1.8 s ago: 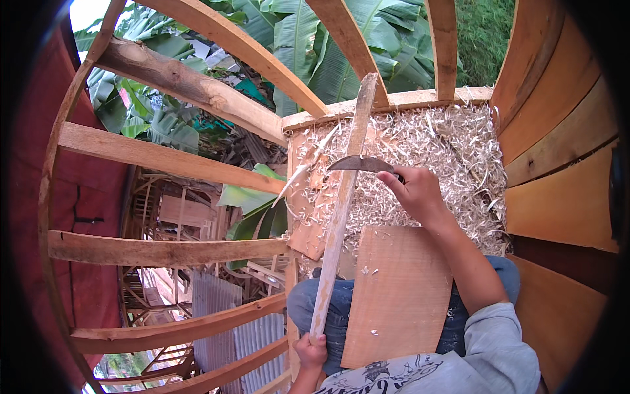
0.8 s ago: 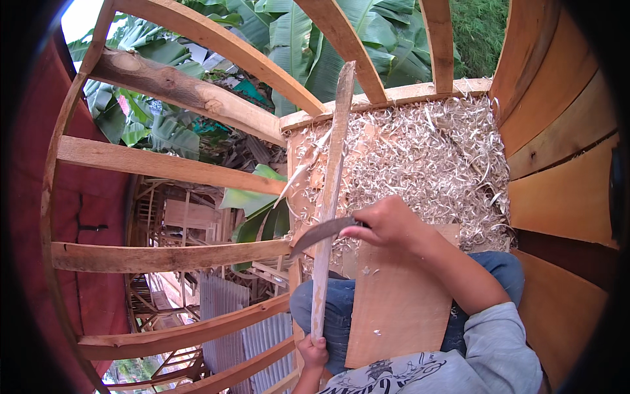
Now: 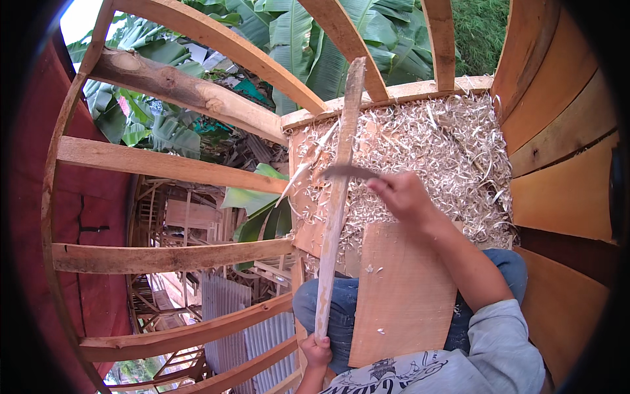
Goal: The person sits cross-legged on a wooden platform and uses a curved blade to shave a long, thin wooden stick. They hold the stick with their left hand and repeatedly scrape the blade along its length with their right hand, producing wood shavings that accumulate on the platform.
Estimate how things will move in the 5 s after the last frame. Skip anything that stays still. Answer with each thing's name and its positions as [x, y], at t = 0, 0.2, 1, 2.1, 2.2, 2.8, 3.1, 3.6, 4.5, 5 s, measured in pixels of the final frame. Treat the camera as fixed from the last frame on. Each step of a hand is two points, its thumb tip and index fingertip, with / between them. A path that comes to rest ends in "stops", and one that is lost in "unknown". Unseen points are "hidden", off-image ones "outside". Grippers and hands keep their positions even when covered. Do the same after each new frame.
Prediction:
long thin wooden stick: [338, 199] [336, 198] [322, 198] [341, 194] [346, 194] [327, 194] [329, 193] [348, 194] stops
curved blade knife: [356, 172] [355, 178] [331, 227] [372, 145] [382, 140] [329, 236] [342, 210] [384, 136] [396, 136] [389, 156]
right hand: [363, 205]/[377, 201] [368, 193]/[377, 203] [349, 218]/[368, 217] [377, 183]/[388, 190] [392, 155]/[400, 174] [343, 237]/[358, 227] [355, 220]/[369, 219] [396, 151]/[400, 171] [402, 157]/[407, 189] [399, 165]/[422, 175]

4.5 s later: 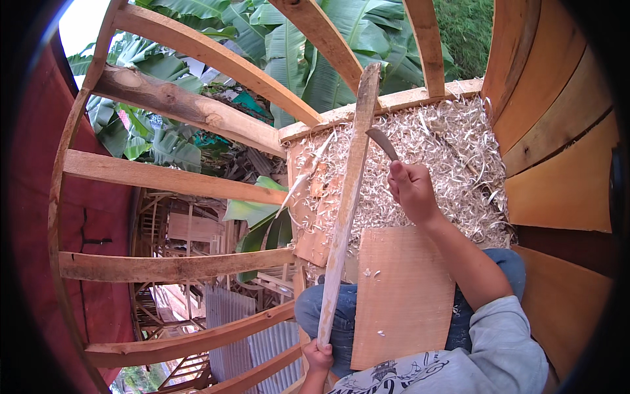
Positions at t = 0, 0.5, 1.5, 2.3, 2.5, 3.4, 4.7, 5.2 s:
long thin wooden stick: [348, 205] [347, 205] [349, 207] [332, 224] [333, 228] [329, 247] [320, 241] [325, 245]
curved blade knife: [385, 145] [379, 165] [370, 176] [354, 197] [334, 245] [354, 199] [335, 299] [370, 189]
left hand: [331, 344]/[327, 345] [334, 343]/[328, 346] [336, 344]/[328, 346] [332, 336]/[331, 345] [328, 334]/[330, 348] [318, 330]/[325, 350] [326, 326]/[335, 346] [332, 324]/[338, 342]
right hand: [390, 164]/[399, 195] [388, 173]/[413, 181] [375, 190]/[404, 194] [357, 210]/[388, 210] [339, 255]/[370, 245] [361, 214]/[391, 212] [342, 304]/[371, 289] [372, 206]/[402, 209]

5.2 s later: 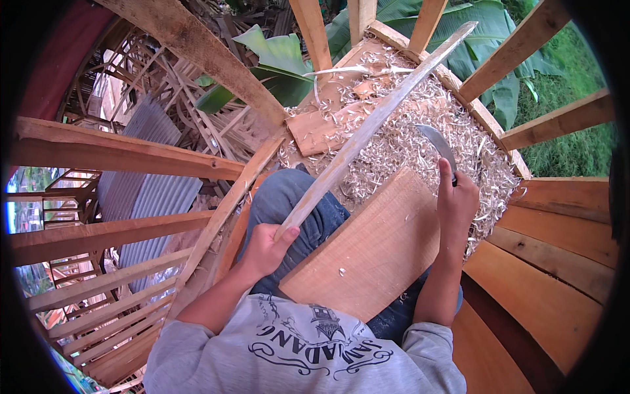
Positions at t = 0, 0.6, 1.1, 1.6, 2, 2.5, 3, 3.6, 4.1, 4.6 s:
long thin wooden stick: [354, 145] [360, 133] [356, 133] [352, 130] [350, 132] [353, 131] [353, 134] [360, 141] [361, 134] [350, 127]
curved blade knife: [442, 147] [435, 152] [345, 188] [318, 213] [338, 194] [373, 171] [318, 210] [364, 178] [362, 178] [324, 197]
left hand: [297, 228]/[281, 250] [296, 232]/[280, 249] [296, 232]/[282, 249] [287, 225]/[274, 250] [290, 228]/[279, 248] [291, 227]/[278, 249] [281, 221]/[266, 249] [291, 227]/[275, 249] [292, 221]/[273, 246] [293, 231]/[271, 249]
right hand: [436, 160]/[442, 184] [435, 167]/[443, 188] [353, 201]/[383, 213] [328, 224]/[359, 232] [343, 206]/[377, 214] [386, 180]/[409, 196] [330, 221]/[363, 224] [371, 189]/[403, 198] [368, 194]/[391, 204] [341, 225]/[354, 227]

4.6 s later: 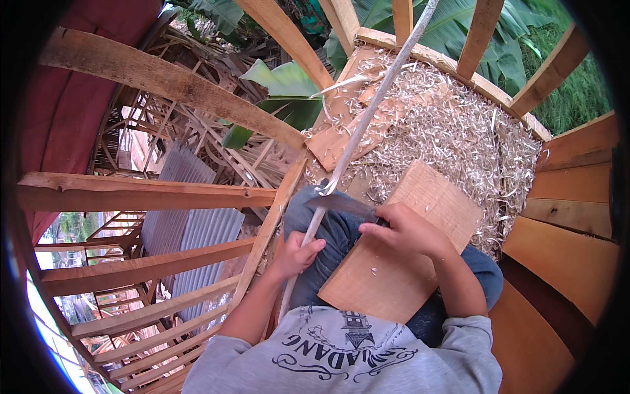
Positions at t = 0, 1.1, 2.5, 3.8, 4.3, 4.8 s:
long thin wooden stick: [357, 135] [366, 136] [359, 134] [339, 126] stops
curved blade knife: [345, 204] [353, 187] [359, 183] [346, 183] [340, 203] [357, 179]
right hand: [365, 227]/[379, 227] [358, 220]/[367, 219] [367, 213]/[377, 213] [363, 209]/[368, 196] [360, 237]/[361, 230] [371, 211]/[370, 199]

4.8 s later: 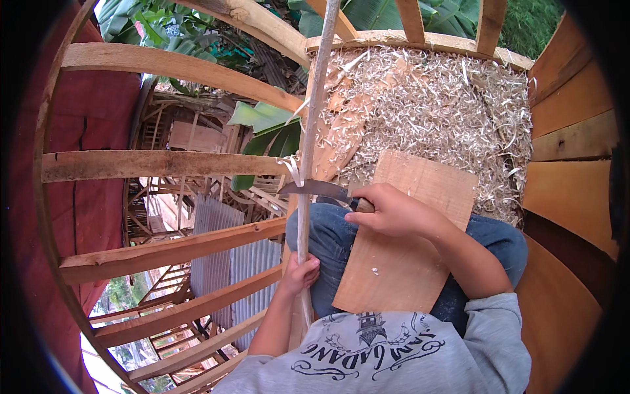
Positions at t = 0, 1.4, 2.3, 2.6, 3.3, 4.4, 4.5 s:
long thin wooden stick: [309, 143] [316, 141] [323, 143] [324, 146] [332, 153] [345, 159] [344, 159]
curved blade knife: [328, 190] [326, 188] [371, 115] [328, 204] [406, 111] [375, 145] [408, 105]
left hand: [316, 259]/[306, 273] [318, 260]/[309, 272] [324, 253]/[317, 272] [323, 253]/[318, 274] [325, 256]/[324, 275] [335, 256]/[331, 268] [335, 257]/[331, 268]
right hand: [348, 216]/[349, 204] [344, 223]/[346, 212] [388, 148]/[394, 148] [344, 216]/[376, 210] [412, 127]/[438, 150] [398, 158]/[432, 170] [424, 131]/[452, 152]

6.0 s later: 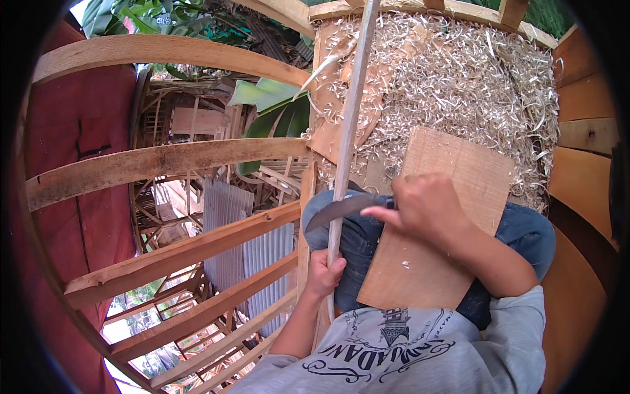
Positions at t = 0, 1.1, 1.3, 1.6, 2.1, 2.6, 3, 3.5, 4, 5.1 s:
long thin wooden stick: [348, 138] [342, 132] [349, 128] [356, 128] [363, 128] [346, 119] [373, 116] [369, 108] [366, 113] [349, 121]
curved blade knife: [348, 206] [348, 199] [359, 186] [368, 174] [393, 133] [393, 142] [378, 149] [503, 50] [371, 153] [345, 204]
right hand: [373, 204]/[414, 194] [369, 206]/[407, 191] [376, 195]/[415, 180] [385, 183]/[424, 172] [408, 147]/[444, 147] [416, 159]/[445, 158] [391, 160]/[434, 154] [505, 78]/[512, 112] [381, 176]/[419, 169] [369, 202]/[399, 189]

